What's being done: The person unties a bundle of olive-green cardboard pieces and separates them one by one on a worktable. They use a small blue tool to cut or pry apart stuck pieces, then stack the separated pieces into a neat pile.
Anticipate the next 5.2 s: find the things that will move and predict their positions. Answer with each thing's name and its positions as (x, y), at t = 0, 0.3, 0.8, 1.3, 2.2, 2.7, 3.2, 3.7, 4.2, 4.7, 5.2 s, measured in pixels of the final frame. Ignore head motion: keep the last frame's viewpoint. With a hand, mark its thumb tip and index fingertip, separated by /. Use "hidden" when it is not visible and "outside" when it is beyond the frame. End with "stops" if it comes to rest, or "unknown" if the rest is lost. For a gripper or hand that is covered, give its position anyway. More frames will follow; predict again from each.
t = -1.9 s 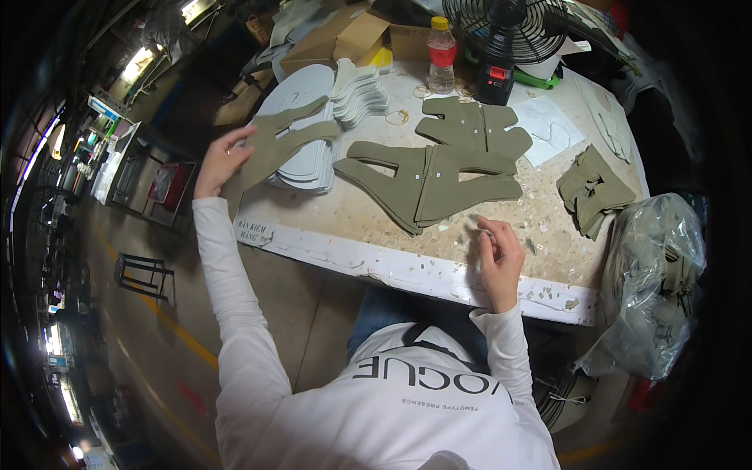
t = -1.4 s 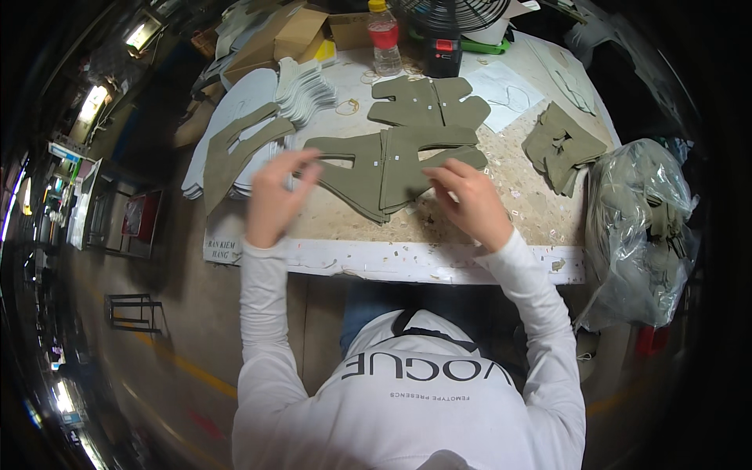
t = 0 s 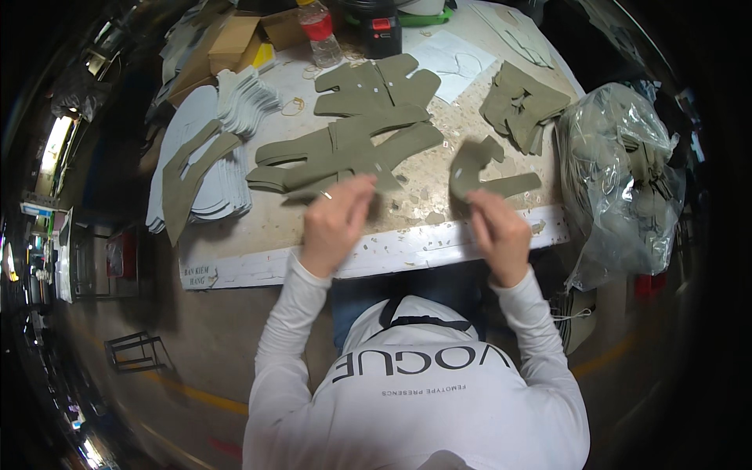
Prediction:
olive-green long forked piece: (353, 167) (392, 217) (394, 222) (395, 208) (396, 219) stops
olive-green long forked piece: (472, 176) (455, 200) (443, 210) (445, 202) (442, 214) stops
olive-green short notched piece: (358, 90) (358, 90) (358, 90) (358, 90) (358, 90) (358, 90) (357, 89) (287, 145) (273, 208) (359, 186) (399, 228)
olive-green short notched piece: (407, 80) (407, 80) (407, 80) (407, 80) (407, 80) (407, 80) (407, 80) (407, 80) (434, 75) (459, 175) (444, 224)
left hand: (363, 194)/(366, 184) (402, 263)/(408, 257) (397, 273)/(405, 267) (412, 263)/(414, 230) (321, 99)/(310, 95) (328, 108)/(313, 102) (338, 99)/(333, 81) (244, 153)/(247, 133) (242, 218)/(238, 198) (338, 220)/(328, 191) (390, 261)/(384, 231)
right hand: (480, 208)/(476, 191) (449, 259)/(446, 243) (443, 280)/(438, 265) (439, 234)/(435, 205) (439, 62)/(439, 58) (427, 82)/(432, 71) (424, 83)/(429, 72) (422, 82)/(425, 68) (444, 51)/(438, 42) (480, 185)/(475, 160) (463, 249)/(467, 219)

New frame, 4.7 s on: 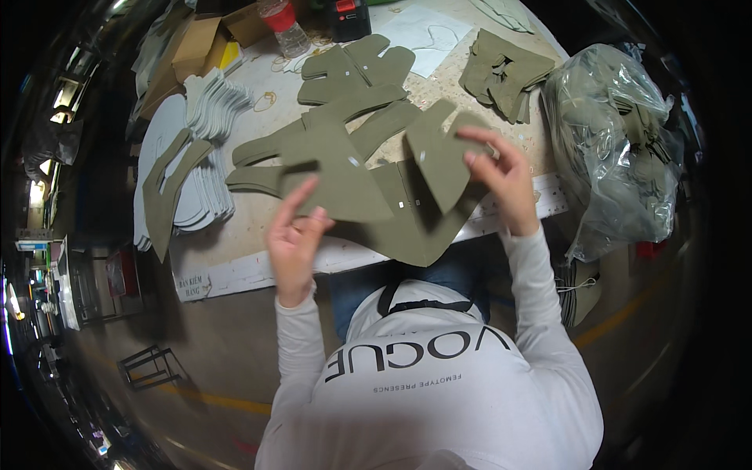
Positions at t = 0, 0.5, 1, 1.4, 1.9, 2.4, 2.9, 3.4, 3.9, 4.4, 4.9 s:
olive-green long forked piece: (391, 231) (391, 231) (391, 231) (391, 231) (391, 231) (308, 222) (328, 230) (339, 232) (333, 242) (360, 252) (370, 253)
olive-green long forked piece: (435, 226) (435, 226) (435, 226) (435, 226) (435, 226) (308, 222) (328, 230) (339, 232) (333, 242) (360, 252) (370, 253)
olive-green short notched piece: (337, 176) (387, 214) (389, 219) (389, 217) (418, 222) (384, 216) (451, 218) (489, 194) (423, 216) (441, 204) (442, 199)
olive-green short notched piece: (443, 153) (434, 205) (433, 209) (431, 209) (443, 225) (384, 216) (451, 218) (488, 195) (423, 216) (441, 204) (442, 199)
left hand: (321, 214)/(307, 184) (382, 248)/(372, 218) (382, 257)/(376, 226) (370, 247)/(370, 232) (417, 222)/(419, 189) (286, 243)/(290, 207) (315, 245)/(311, 210) (312, 245)/(312, 216) (306, 243)/(305, 219) (341, 265)/(344, 240) (360, 265)/(359, 236)
right hand: (467, 161)/(459, 135) (456, 229)/(457, 197) (455, 241)/(459, 206) (452, 252)/(451, 219) (444, 263)/(437, 238) (428, 241)/(420, 206) (472, 229)/(455, 191) (528, 207)/(498, 158) (445, 220)/(426, 189) (461, 199)/(443, 186) (458, 194)/(439, 178)

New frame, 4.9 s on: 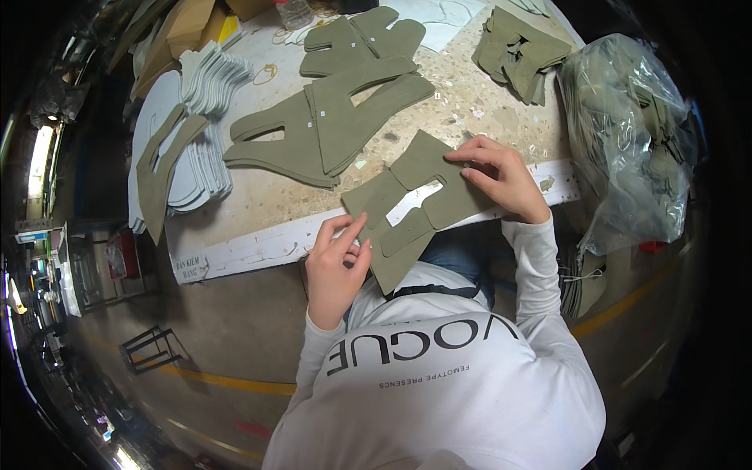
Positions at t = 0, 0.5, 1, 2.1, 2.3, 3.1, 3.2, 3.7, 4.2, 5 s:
olive-green long forked piece: (375, 233) (384, 230) (393, 216) hidden hidden hidden hidden hidden hidden hidden
olive-green long forked piece: (375, 233) (384, 230) (393, 216) (509, 39) stops
olive-green short notched piece: (452, 179) (471, 169) (418, 156) hidden hidden hidden hidden hidden hidden hidden
olive-green short notched piece: (452, 179) (471, 169) (418, 156) hidden hidden hidden hidden hidden hidden hidden
olive-green long forked piece: (340, 112) (340, 112) (340, 112) (340, 112) (340, 112) (340, 112) (341, 109) (393, 162) (422, 161) (422, 161)
left hand: (364, 245)/(363, 214) (376, 249)/(367, 211) (374, 235)/(367, 196) (347, 205)/(357, 188) (347, 205)/(356, 189) (327, 154)/(315, 140) (330, 153)/(317, 138) (386, 200)/(366, 147) (398, 196)/(394, 176) (419, 209)/(408, 194)
right hand: (469, 174)/(450, 157) (491, 165)/(471, 139) (444, 202)/(422, 157) (527, 16)/(515, 7) (527, 24)/(525, 20) (432, 199)/(422, 188) (420, 201)/(411, 193) (436, 130)/(391, 126) (470, 156)/(483, 113) (384, 200)/(367, 157)

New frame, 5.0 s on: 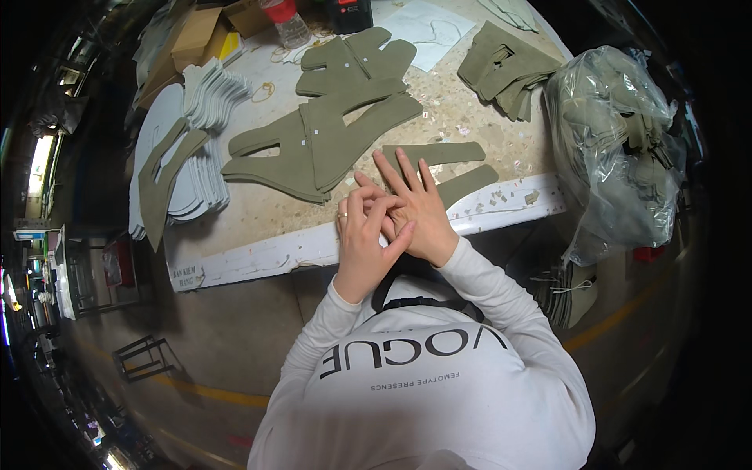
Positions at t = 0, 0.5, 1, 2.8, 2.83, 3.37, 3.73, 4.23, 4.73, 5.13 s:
olive-green long forked piece: (414, 170) (414, 170) (404, 186) (403, 196) (403, 197) (320, 192) (318, 186) (358, 219) (357, 222) (356, 208)
olive-green long forked piece: (287, 150) (287, 150) (286, 154) (362, 222) (367, 225) (348, 201) (360, 203) (486, 151) (451, 183) (443, 196)
left hand: (406, 224)/(395, 209) (368, 218)/(361, 209) (305, 202)/(296, 180) (370, 221)/(372, 199) (381, 218)/(383, 194) (312, 210)/(291, 179) (320, 217)/(295, 187) (362, 243)/(361, 230) (352, 237)/(350, 225) (386, 237)/(384, 209)
right hand: (373, 215)/(358, 174) (385, 220)/(371, 186) (410, 251)/(405, 226) (434, 249)/(421, 232) (430, 252)/(417, 237) (382, 233)/(373, 190) (373, 212)/(362, 180) (507, 143)/(500, 96) (461, 215)/(464, 185) (450, 229)/(452, 198)

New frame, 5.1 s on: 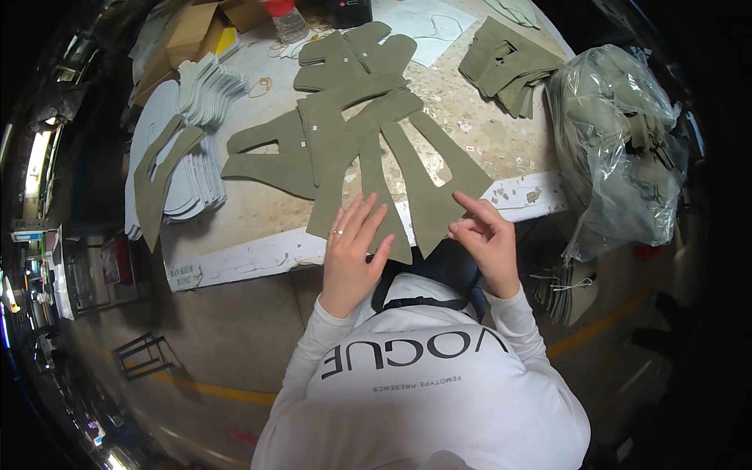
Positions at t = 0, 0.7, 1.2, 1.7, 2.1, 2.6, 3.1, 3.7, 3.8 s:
stack of short olive-green pieces: (380, 49) (380, 49) (376, 50) (400, 44) (415, 49) (418, 48) (398, 50) stops
blue thread snips: hidden hidden hidden (360, 44) (362, 45) (383, 16) (421, 30) (367, 92) (369, 97)
left hand: (386, 234)/(384, 206) (344, 168)/(330, 160) (328, 156)/(326, 153) (300, 96)/(289, 85) (327, 81)/(300, 77) (316, 80)/(293, 78) (322, 77)/(310, 72) (352, 161)/(330, 150) (350, 162)/(329, 154)
right hand: (451, 227)/(453, 195) (423, 90)/(420, 76) (380, 56)/(403, 40) (400, 36)/(411, 15) (377, 39)/(372, 20) (367, 13)/(373, 13) (407, 24)/(419, 33) (373, 76)/(363, 86) (376, 84)/(366, 91)

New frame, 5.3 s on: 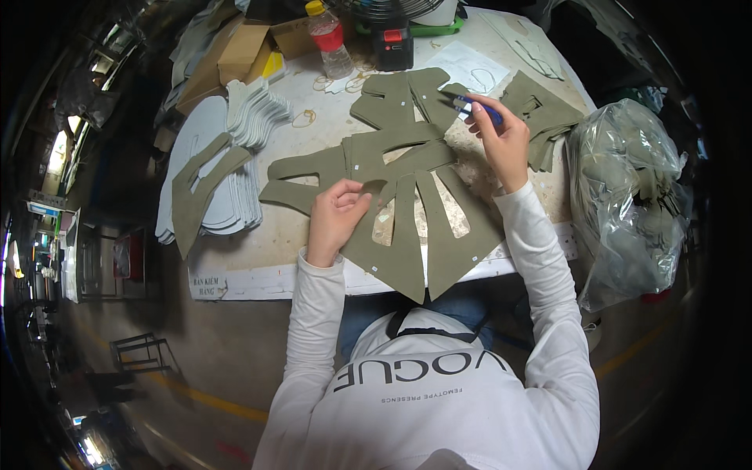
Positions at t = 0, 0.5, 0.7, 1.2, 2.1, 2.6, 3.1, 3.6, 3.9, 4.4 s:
blue thread snips: (472, 107) (407, 181) (405, 185) (402, 177) (395, 161) (394, 188) (394, 199) (398, 200) stops
left hand: (368, 197)/(367, 191) (365, 193)/(366, 184) (368, 195)/(368, 186) (372, 199)/(373, 190) (364, 195)/(363, 189) (356, 195)/(355, 187) (359, 196)/(356, 188) (366, 199)/(366, 188) (366, 201)/(365, 193) (343, 216)/(360, 219)
right hand: (472, 105)/(466, 97) (413, 180)/(407, 172) (411, 184)/(406, 174) (396, 211)/(384, 193) (387, 170)/(399, 170) (381, 195)/(401, 198) (379, 202)/(403, 200) (378, 199)/(397, 205) (394, 197)/(418, 205) (383, 218)/(384, 201)

